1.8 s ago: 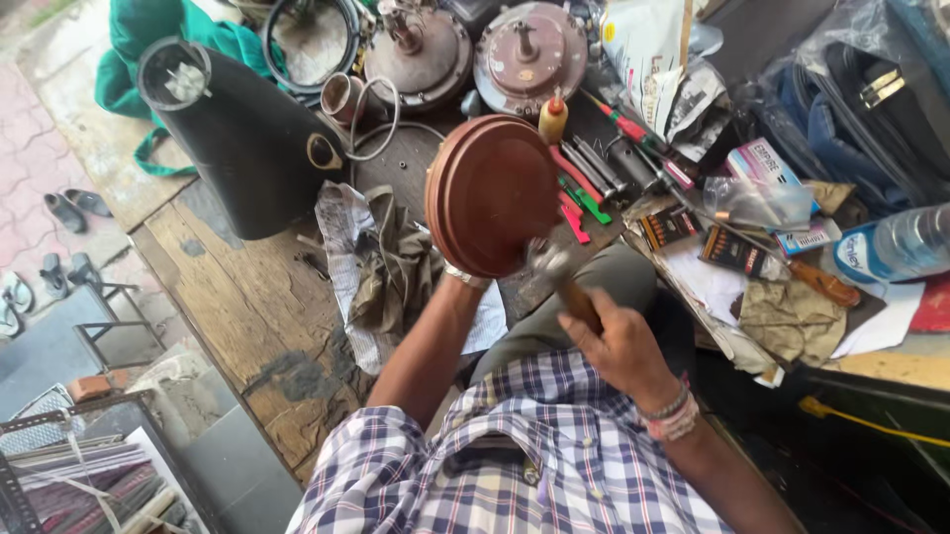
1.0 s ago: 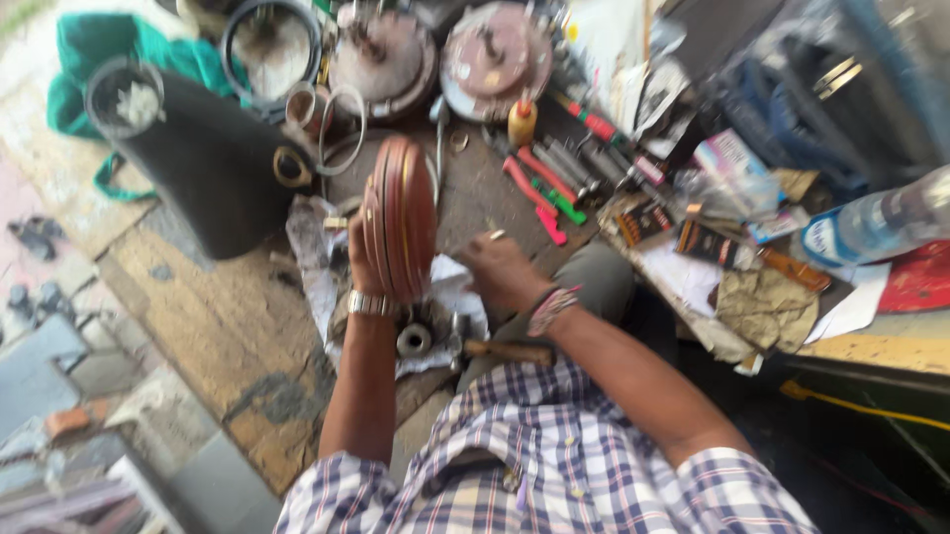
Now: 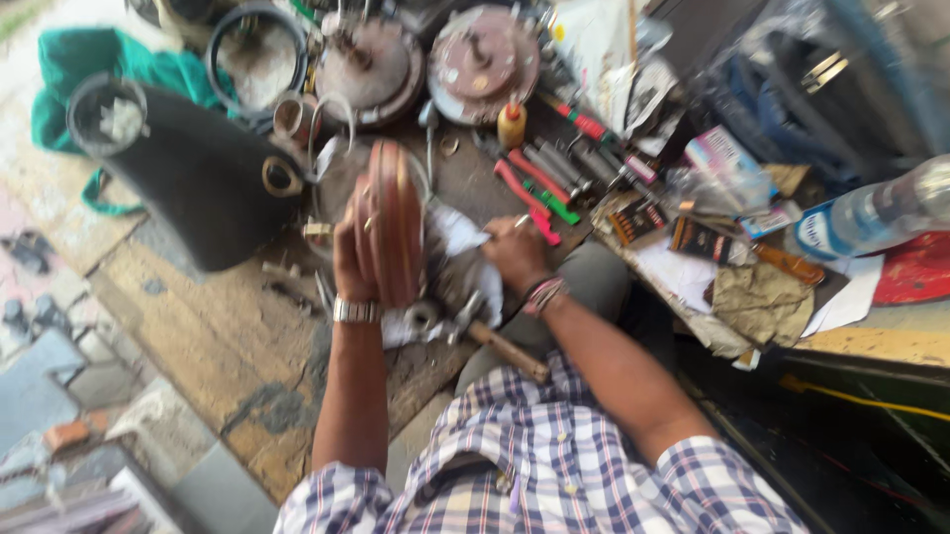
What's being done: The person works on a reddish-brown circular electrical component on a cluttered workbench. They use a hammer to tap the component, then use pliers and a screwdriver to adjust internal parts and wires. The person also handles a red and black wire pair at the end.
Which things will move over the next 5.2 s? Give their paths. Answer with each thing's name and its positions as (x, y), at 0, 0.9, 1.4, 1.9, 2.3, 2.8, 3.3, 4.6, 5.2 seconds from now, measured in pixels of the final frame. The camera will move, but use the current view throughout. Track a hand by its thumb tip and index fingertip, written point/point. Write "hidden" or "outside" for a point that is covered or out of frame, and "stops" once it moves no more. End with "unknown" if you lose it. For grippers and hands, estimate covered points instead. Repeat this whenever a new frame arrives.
reddish-brown fan motor: (389, 223) (353, 244) (322, 232) (372, 226) (446, 219) (478, 227) (478, 225) (472, 217) (473, 214)
olive-brown rag: (460, 282) (443, 191) (383, 350) (361, 308) stops
crumpled printed paper sheet: (445, 260) (443, 230) (435, 169) stops
hollow steel cylinder: (425, 316) (425, 316) (425, 316) (436, 266) (527, 224) (584, 216) (578, 209) (584, 186) (584, 186)
left hand: (347, 216)/(372, 178) (313, 243)/(319, 205) (277, 237)/(273, 199) (334, 220)/(324, 189) (444, 212)/(405, 172) (485, 220)/(446, 182) (488, 219)/(451, 178) (422, 234)/(431, 240) (432, 239)/(428, 232)
right hand: (478, 238)/(480, 227) (473, 197)/(476, 184) (428, 316)/(416, 310) (455, 269)/(424, 264) (527, 229)/(539, 204) (575, 230)/(598, 197) (569, 226)/(587, 196) (520, 199)/(528, 199) (520, 194)/(528, 205)

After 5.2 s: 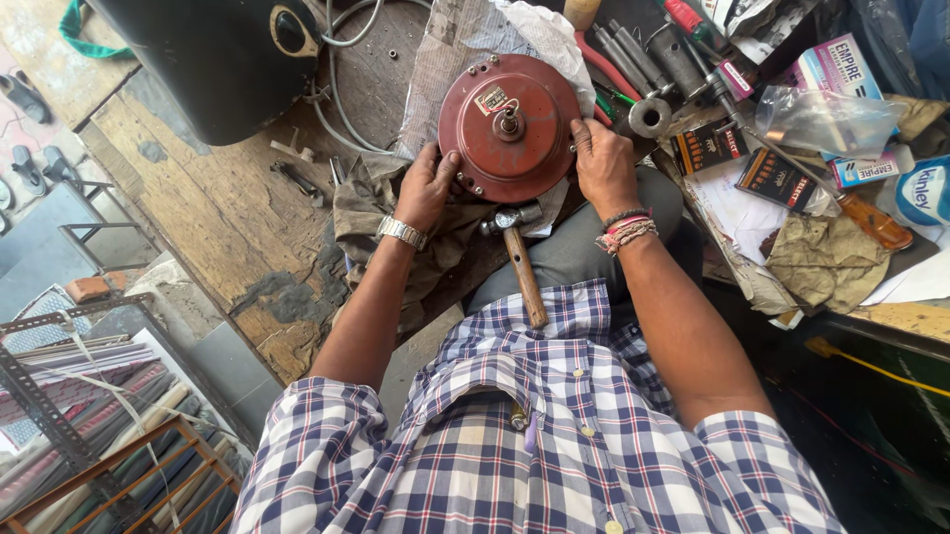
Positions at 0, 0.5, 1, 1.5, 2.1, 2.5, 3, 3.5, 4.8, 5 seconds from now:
olive-brown rag: (378, 223) (378, 223) (378, 223) (378, 223) (378, 223) (367, 226) (385, 232) (307, 265) (247, 255) (247, 255)
crumpled printed paper sheet: (482, 74) (482, 74) (482, 74) (482, 74) (482, 74) (482, 74) (482, 74) (482, 74) (466, 57) (471, 53)
left hand: (459, 152)/(454, 143) (452, 145)/(446, 152) (448, 140)/(448, 147) (450, 138)/(447, 149) (459, 139)/(448, 145) (436, 156)/(405, 131) (466, 243)/(448, 229) (304, 218)/(298, 190) (415, 163)/(405, 151) (439, 177)/(424, 151)
right hand: (570, 111)/(575, 126) (568, 115)/(574, 131) (587, 103)/(579, 140) (579, 97)/(573, 126) (578, 89)/(576, 118) (574, 86)/(578, 100) (567, 101)/(575, 103) (569, 105)/(577, 106) (563, 115)/(570, 99) (563, 115)/(569, 98)

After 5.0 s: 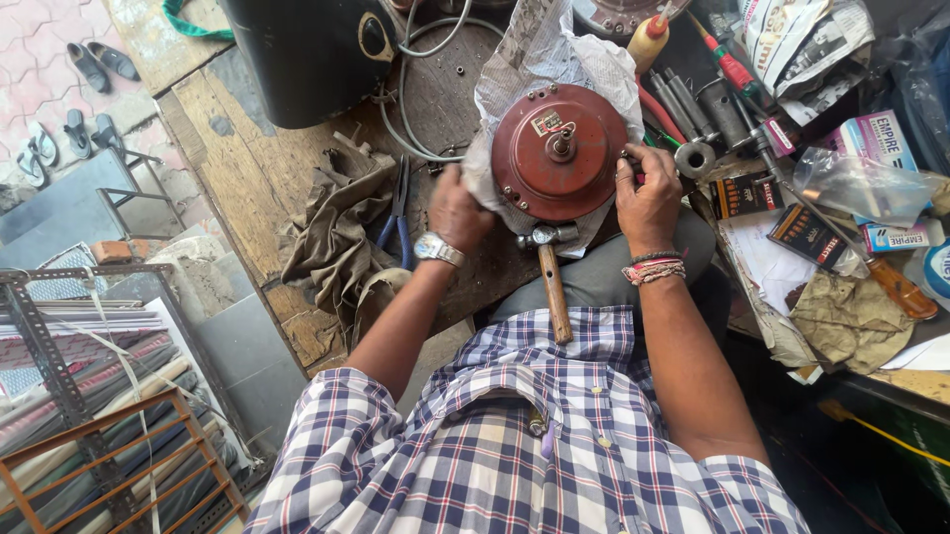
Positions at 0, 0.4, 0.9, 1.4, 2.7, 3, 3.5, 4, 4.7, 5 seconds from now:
left hand: (493, 197)/(483, 171) (527, 237)/(525, 186) (429, 174)/(432, 163) (434, 176)/(429, 153) (487, 174)/(489, 161) (482, 191)/(487, 184) (480, 193)/(476, 186) (479, 200)/(476, 183) (452, 217)/(452, 209) (449, 225)/(447, 210)
right hand: (620, 154)/(627, 140) (556, 194)/(552, 172) (524, 210)/(512, 192) (523, 211)/(509, 193) (519, 210)/(506, 193) (520, 210)/(507, 193) (518, 210)/(507, 194) (520, 211)/(507, 194) (538, 234)/(531, 217) (575, 206)/(574, 191)

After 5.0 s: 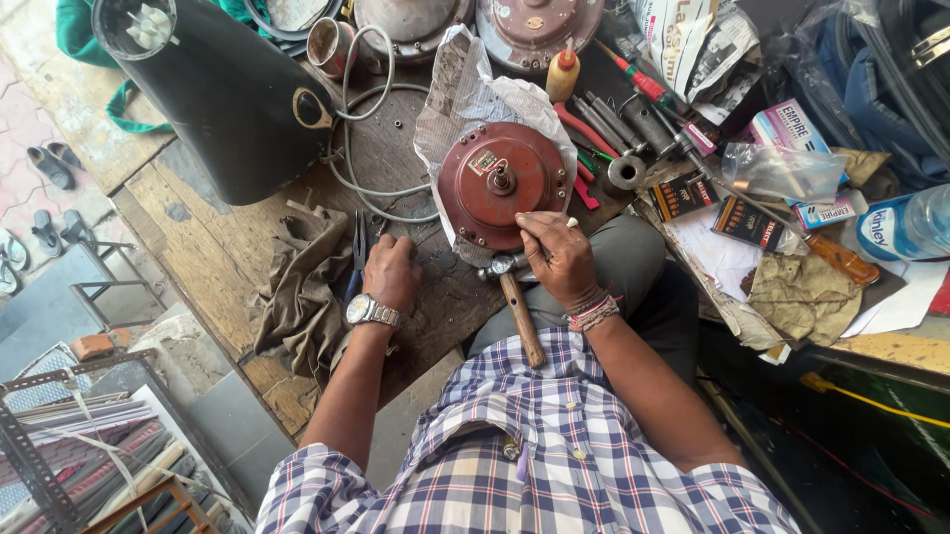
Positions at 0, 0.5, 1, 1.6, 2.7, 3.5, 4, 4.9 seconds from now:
small metal screws: hidden (541, 243) (581, 205) (584, 202) (577, 200) (590, 235) hidden hidden
left hand: (413, 266)/(409, 252) (517, 229)/(516, 217) (451, 226)/(452, 220) (472, 235)/(467, 234) (474, 226)/(460, 224) (455, 185)/(444, 171) (452, 190)/(440, 173) (465, 196)/(437, 170)
right hand: (524, 231)/(519, 218) (555, 219)/(532, 215) (575, 183)/(573, 182) (576, 187)/(576, 179) (561, 174)/(563, 177) (593, 223)/(592, 207) (558, 165)/(557, 172) (501, 117)/(505, 109)

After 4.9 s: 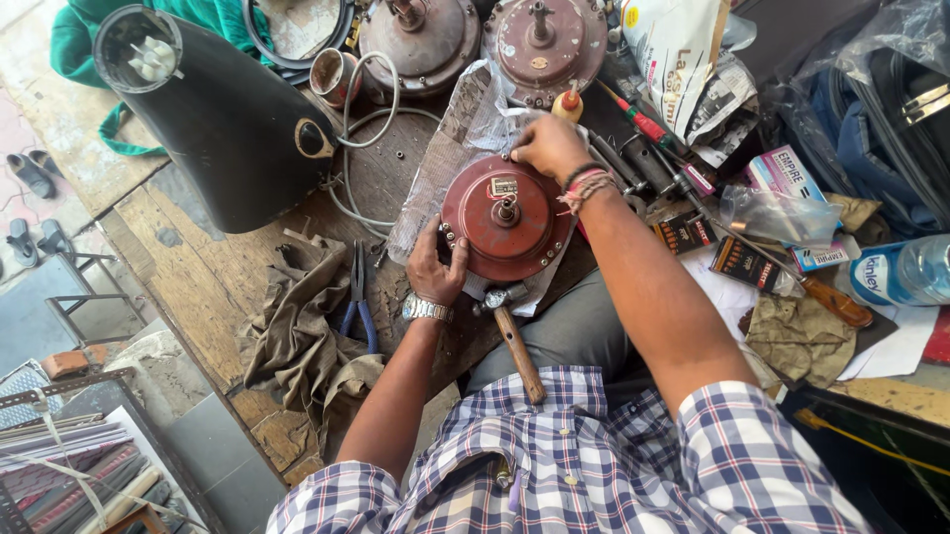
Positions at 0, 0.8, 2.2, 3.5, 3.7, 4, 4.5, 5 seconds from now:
black-handled screwdriver: hidden hidden hidden (655, 227) (647, 201) (631, 191) (623, 191) (623, 189)
left hand: (466, 233)/(438, 207) (458, 235)/(434, 209) (459, 235)/(434, 210) (520, 241)/(474, 166) (520, 243)/(470, 175) (525, 240)/(476, 175) stops
right hand: (504, 155)/(508, 147) (528, 171)/(532, 150) (710, 199)/(731, 206) (645, 226)/(718, 181) (630, 206)/(690, 162) (615, 194)/(663, 145) (604, 197)/(646, 147) (606, 194)/(646, 145)

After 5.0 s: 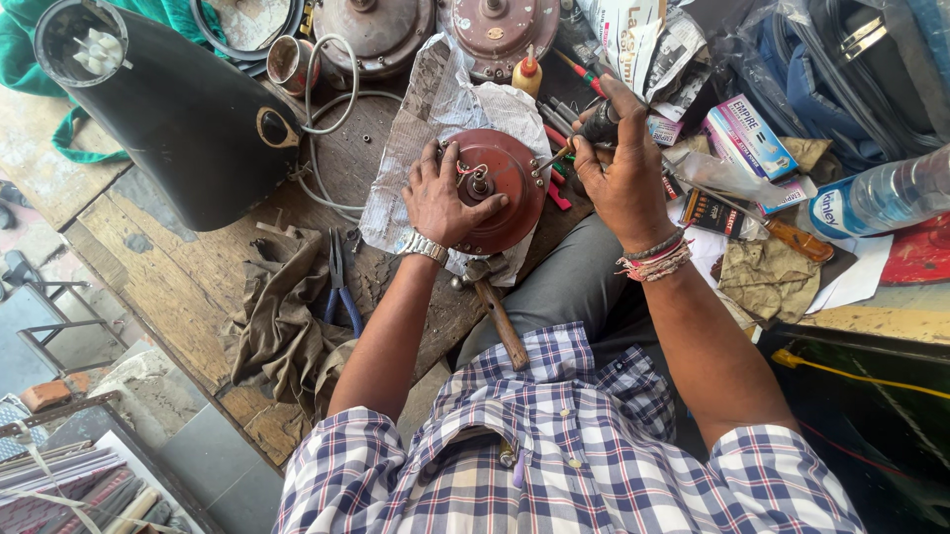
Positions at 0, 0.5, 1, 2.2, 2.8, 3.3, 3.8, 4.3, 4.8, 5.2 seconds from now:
black-handled screwdriver: (591, 129) (585, 131) (566, 117) (560, 111) (555, 117) (556, 117) (562, 120) (562, 111) stops
right hand: (576, 138)/(607, 79) (568, 145)/(592, 88) (549, 129)/(566, 55) (536, 128)/(551, 58) (528, 132)/(539, 68) (535, 130)/(542, 69) (543, 134)/(554, 64) (544, 131)/(543, 63) (539, 134)/(546, 62) (547, 138)/(547, 68)

